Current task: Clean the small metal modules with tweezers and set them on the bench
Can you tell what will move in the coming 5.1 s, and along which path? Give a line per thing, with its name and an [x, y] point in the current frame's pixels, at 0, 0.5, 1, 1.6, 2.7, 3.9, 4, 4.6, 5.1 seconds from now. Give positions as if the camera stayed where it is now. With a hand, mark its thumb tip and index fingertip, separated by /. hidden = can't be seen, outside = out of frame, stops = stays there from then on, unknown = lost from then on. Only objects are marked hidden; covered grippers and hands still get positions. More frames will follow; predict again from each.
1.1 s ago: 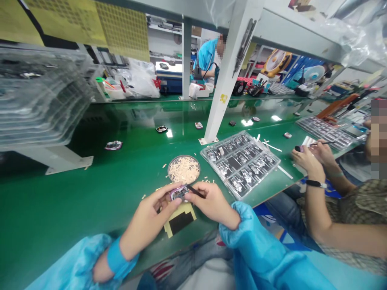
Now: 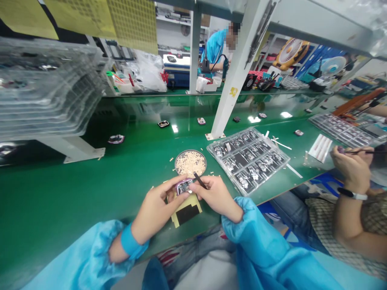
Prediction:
black tweezers: [200, 180] [199, 181] [199, 180] [194, 179] [197, 179] [197, 190] [197, 190] [192, 194] [196, 189]
left hand: [188, 193]/[187, 176] [187, 192]/[186, 177] [189, 192]/[190, 178] [188, 192]/[189, 179] [184, 189]/[186, 181] [179, 192]/[185, 182] [178, 193]/[185, 182] [183, 191]/[184, 185] [179, 190]/[183, 182]
right hand: [188, 187]/[192, 192] [187, 186]/[191, 193] [183, 192]/[190, 182] [186, 189]/[185, 185] [182, 188]/[188, 183] [193, 192]/[187, 189] [194, 191]/[186, 188] [189, 192]/[184, 192] [189, 191]/[186, 185]

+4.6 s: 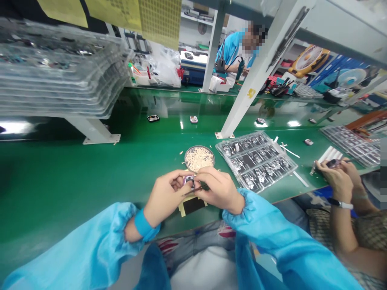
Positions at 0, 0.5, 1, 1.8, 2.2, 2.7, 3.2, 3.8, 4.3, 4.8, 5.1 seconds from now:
black tweezers: [201, 186] [206, 182] [207, 187] [203, 182] [212, 166] [207, 178] [208, 177] [226, 177] [225, 171] [226, 170] [226, 174]
purple metal module: [189, 181] [189, 179] [190, 179] [189, 179] [192, 178] [192, 175] [194, 178] [154, 116] stops
black-rimmed metal module: [153, 118] [153, 118] [153, 118] [153, 118] [153, 118] [153, 118] [153, 118] [153, 118] [146, 127] [141, 134] [139, 137]
left hand: [193, 183]/[194, 177] [189, 181]/[193, 175] [190, 182]/[195, 175] [189, 183]/[194, 175] [193, 179]/[192, 174] [190, 179]/[192, 173] [192, 179]/[194, 175] [146, 121]/[131, 114] unknown
right hand: [198, 184]/[194, 183] [198, 183]/[197, 177] [197, 185]/[195, 182] [195, 185]/[193, 183] [205, 166]/[202, 164] [194, 183]/[194, 174] [202, 176]/[201, 175] [219, 177]/[217, 184] [214, 173]/[214, 175] [217, 172]/[215, 172] [217, 175]/[215, 177]

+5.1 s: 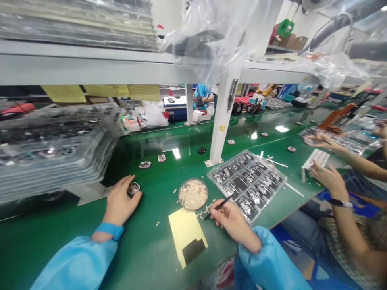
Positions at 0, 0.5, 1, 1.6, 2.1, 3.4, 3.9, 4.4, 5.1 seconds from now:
black tweezers: [220, 205] [218, 204] [211, 214] [213, 216] [210, 216] [210, 217] [223, 229] [235, 184] [226, 200]
pink-purple metal module: [161, 158] [161, 155] [178, 222] [183, 223] [181, 222] [183, 223] [186, 227] [187, 230] [179, 228]
small circuit board: hidden hidden hidden hidden hidden hidden hidden [234, 187] [219, 202]
left hand: [141, 188]/[138, 177] [169, 162]/[165, 158] [193, 230]/[191, 212] [189, 221]/[192, 214] [188, 222]/[190, 216] [190, 221]/[193, 216] [192, 223]/[193, 218] [193, 227]/[192, 223] [186, 219]/[192, 214]
right hand: [211, 209]/[211, 210] [211, 208]/[212, 208] [203, 227]/[203, 224] [203, 226]/[204, 223] [199, 222]/[199, 219] [200, 226]/[201, 222] [212, 237]/[215, 239] [232, 191]/[234, 188] [220, 204]/[226, 203]

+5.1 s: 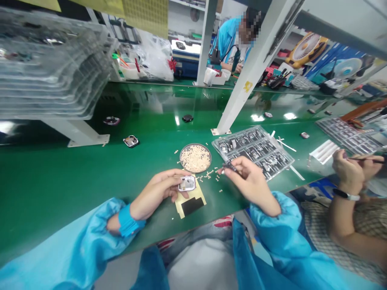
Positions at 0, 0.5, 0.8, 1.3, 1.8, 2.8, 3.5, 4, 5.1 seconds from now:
black tweezers: [233, 168] [214, 183] [208, 178] [208, 175] [209, 175] [202, 171] [202, 171] [199, 180] [222, 162]
black metal module: [187, 118] [187, 118] [187, 118] [187, 118] [187, 118] [187, 118] [187, 118] [187, 118] [165, 116]
small circuit board: [224, 168] [192, 189] [188, 182] [188, 179] [188, 179] [187, 181] [186, 182] hidden hidden
left hand: [186, 178]/[192, 175] [189, 182]/[191, 173] [189, 188]/[191, 169] [191, 184]/[190, 169] [189, 185]/[189, 169] [189, 182]/[191, 175] [188, 182]/[190, 175] [183, 182]/[188, 180] [168, 123]/[165, 117]
right hand: [226, 171]/[231, 170] [197, 189]/[199, 193] [194, 182]/[194, 190] [195, 177]/[196, 187] [194, 177]/[197, 181] [184, 181]/[191, 179] [189, 179]/[190, 178] [191, 183]/[188, 179] [216, 161]/[214, 169]

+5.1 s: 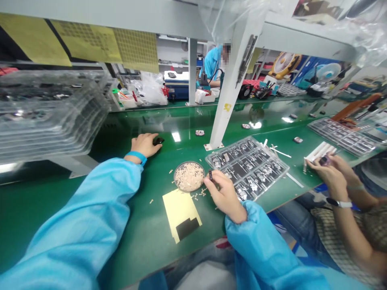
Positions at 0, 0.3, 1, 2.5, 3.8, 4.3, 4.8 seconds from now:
black tweezers: [212, 179] [217, 179] [208, 191] [206, 194] [213, 195] [204, 201] [210, 197]
black metal module: [157, 141] [170, 147] [163, 202] [169, 211] [172, 208] stops
left hand: [162, 145]/[160, 139] [172, 143]/[173, 143] [178, 197]/[181, 189] [184, 202]/[184, 196] [185, 205]/[188, 199] stops
right hand: [206, 179]/[206, 187] [212, 179]/[210, 189] [203, 196]/[203, 193] [203, 197]/[202, 195] [204, 200]/[204, 199] [196, 209]/[195, 206] [199, 203]/[198, 200]

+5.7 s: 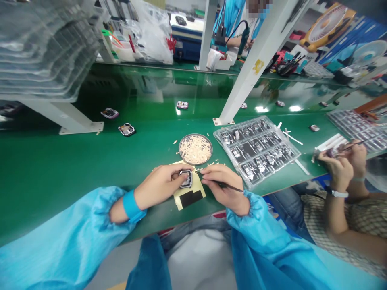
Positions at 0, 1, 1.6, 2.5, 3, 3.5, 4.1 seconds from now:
black tweezers: [221, 184] [240, 129] [236, 169] [215, 168] [214, 167] [210, 164] [209, 165]
black metal module: [186, 178] [186, 172] [188, 174] [190, 167] [191, 168] [190, 168] [192, 171]
small circuit board: hidden [234, 131] [221, 168] [191, 170] [191, 170] [190, 169] [192, 173]
left hand: [188, 176]/[194, 169] [189, 165]/[189, 163] [184, 165]/[191, 164] [193, 179]/[191, 156] [193, 175]/[194, 158] [195, 176]/[195, 159] [193, 176]/[198, 165]
right hand: [204, 182]/[201, 179] [235, 129]/[239, 134] [222, 171]/[223, 162] [196, 173]/[198, 177] [196, 170]/[198, 176] [192, 171]/[196, 164] [188, 174]/[195, 172]

